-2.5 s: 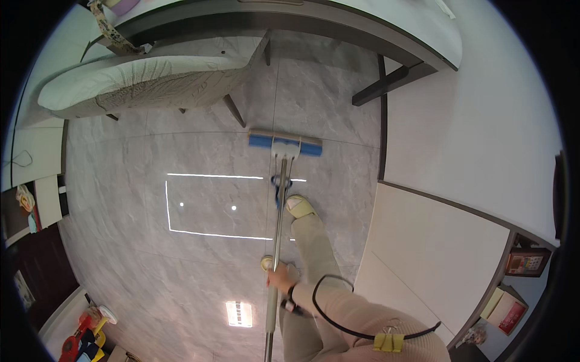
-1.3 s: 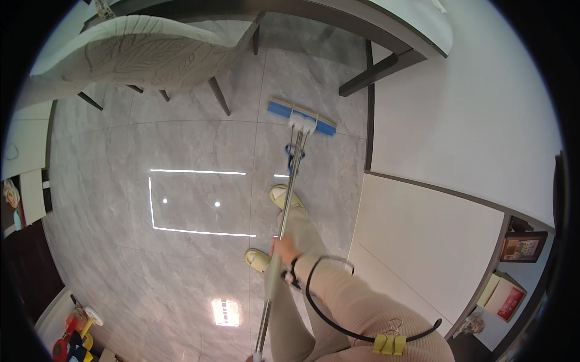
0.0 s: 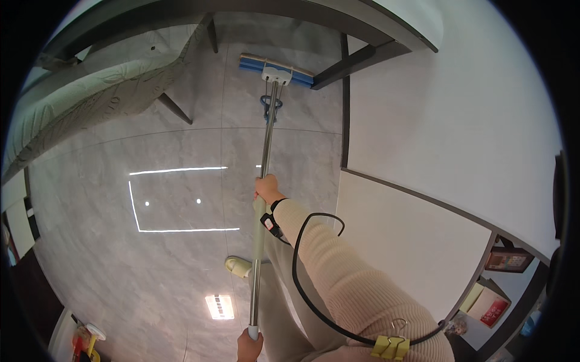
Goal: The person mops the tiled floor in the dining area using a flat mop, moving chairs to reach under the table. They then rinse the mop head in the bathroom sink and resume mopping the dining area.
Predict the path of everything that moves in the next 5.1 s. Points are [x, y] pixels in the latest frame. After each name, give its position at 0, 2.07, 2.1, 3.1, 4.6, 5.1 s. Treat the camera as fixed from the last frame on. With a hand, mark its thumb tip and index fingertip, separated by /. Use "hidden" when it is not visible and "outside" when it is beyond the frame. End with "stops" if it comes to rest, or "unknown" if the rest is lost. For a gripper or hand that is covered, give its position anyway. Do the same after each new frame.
blue sponge mop with metal handle: [265, 163] [492, 107] [491, 102] [477, 45] [323, 185] [275, 269]
right hand: [257, 179]/[258, 185] [387, 93]/[385, 91] [391, 88]/[389, 86] [399, 53]/[395, 52] [287, 200]/[293, 202] [259, 304]/[264, 300]

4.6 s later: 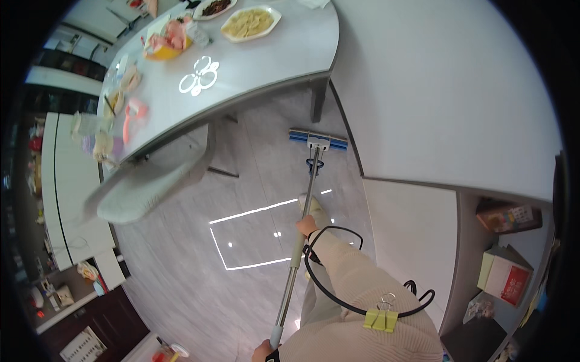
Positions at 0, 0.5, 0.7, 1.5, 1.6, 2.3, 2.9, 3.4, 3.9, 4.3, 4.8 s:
blue sponge mop with metal handle: [307, 206] [304, 276] [308, 251] [330, 287] [328, 292] [304, 263] [292, 264] [295, 270] [295, 278] [289, 235] [300, 309]
left hand: [276, 343]/[267, 346] outside [306, 359]/[301, 361] outside outside outside outside outside outside [318, 332]/[314, 333] outside
right hand: [296, 222]/[303, 223] [297, 308]/[302, 305] [304, 274]/[311, 268] [318, 312]/[323, 310] [313, 320]/[320, 317] [301, 286]/[305, 284] [292, 291]/[294, 294] [297, 290]/[299, 295] [296, 306]/[298, 310] [292, 241]/[295, 242] [305, 342]/[307, 342]

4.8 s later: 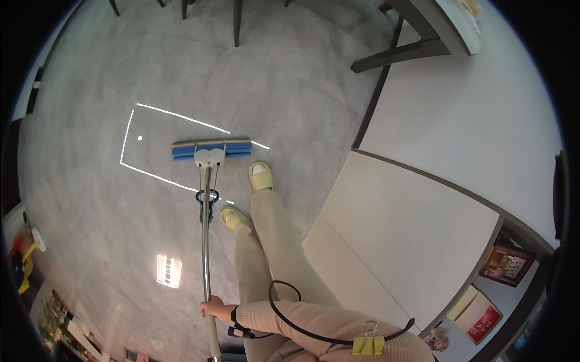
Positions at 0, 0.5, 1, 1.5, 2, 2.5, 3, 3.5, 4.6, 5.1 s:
blue sponge mop with metal handle: [206, 249] [295, 167] [269, 225] [276, 203] [264, 223] [262, 213] [249, 208] [213, 217] [251, 196] [284, 210]
left hand: outside [245, 315]/[240, 314] [188, 358]/[181, 353] [209, 338]/[204, 334] [165, 352]/[158, 348] [186, 352]/[180, 351] [198, 359]/[185, 353] outside [224, 359]/[215, 354] [206, 348]/[199, 341]
right hand: [200, 304]/[202, 304] [286, 171]/[288, 174] [244, 248]/[243, 254] [260, 216]/[259, 223] [238, 242]/[237, 246] [239, 236]/[240, 239] [229, 232]/[228, 239] [198, 250]/[199, 254] [236, 222]/[235, 227] [268, 222]/[266, 225]

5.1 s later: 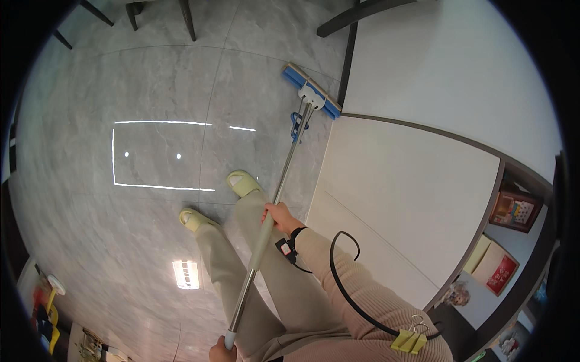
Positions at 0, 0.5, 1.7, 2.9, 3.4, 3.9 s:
blue sponge mop with metal handle: [278, 190] [248, 229] [203, 189] [202, 182] [203, 217] [213, 209]
left hand: [233, 343]/[225, 338] [193, 353]/[188, 351] [186, 336]/[182, 336] [204, 333]/[198, 334] outside outside
right hand: [265, 206]/[264, 209] [235, 237]/[234, 241] [206, 189]/[206, 195] [207, 191]/[213, 198] [185, 252]/[193, 257] [192, 250]/[196, 254]

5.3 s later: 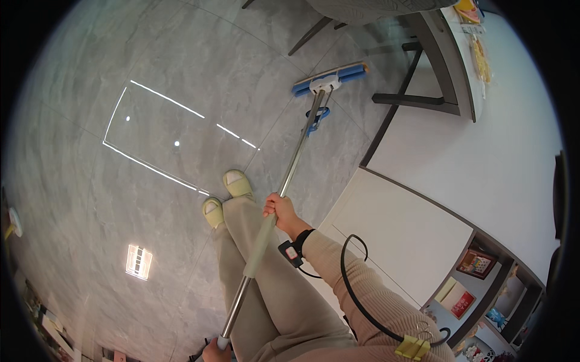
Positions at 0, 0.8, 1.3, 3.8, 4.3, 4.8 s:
blue sponge mop with metal handle: [287, 181] [216, 209] [289, 176] [141, 168] [293, 163] [165, 188]
left hand: [227, 347]/[219, 341] outside [194, 329]/[185, 325] unknown
right hand: [268, 198]/[274, 203] [197, 235]/[199, 243] [269, 189]/[268, 192] [101, 190]/[101, 196] [278, 164]/[276, 170] [134, 188]/[129, 192]

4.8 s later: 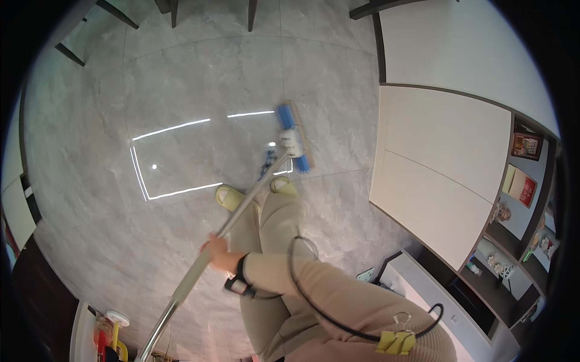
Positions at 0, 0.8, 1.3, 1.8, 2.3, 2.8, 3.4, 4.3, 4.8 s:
blue sponge mop with metal handle: [236, 217] [159, 224] [226, 153] [128, 259] [92, 221] [94, 221] [105, 260] hidden outside
light grey upholstered dining chair: [199, 5] [199, 5] outside outside outside outside [409, 10] [416, 14] [416, 14]
right hand: [210, 233]/[209, 239] [329, 109]/[326, 118] unknown

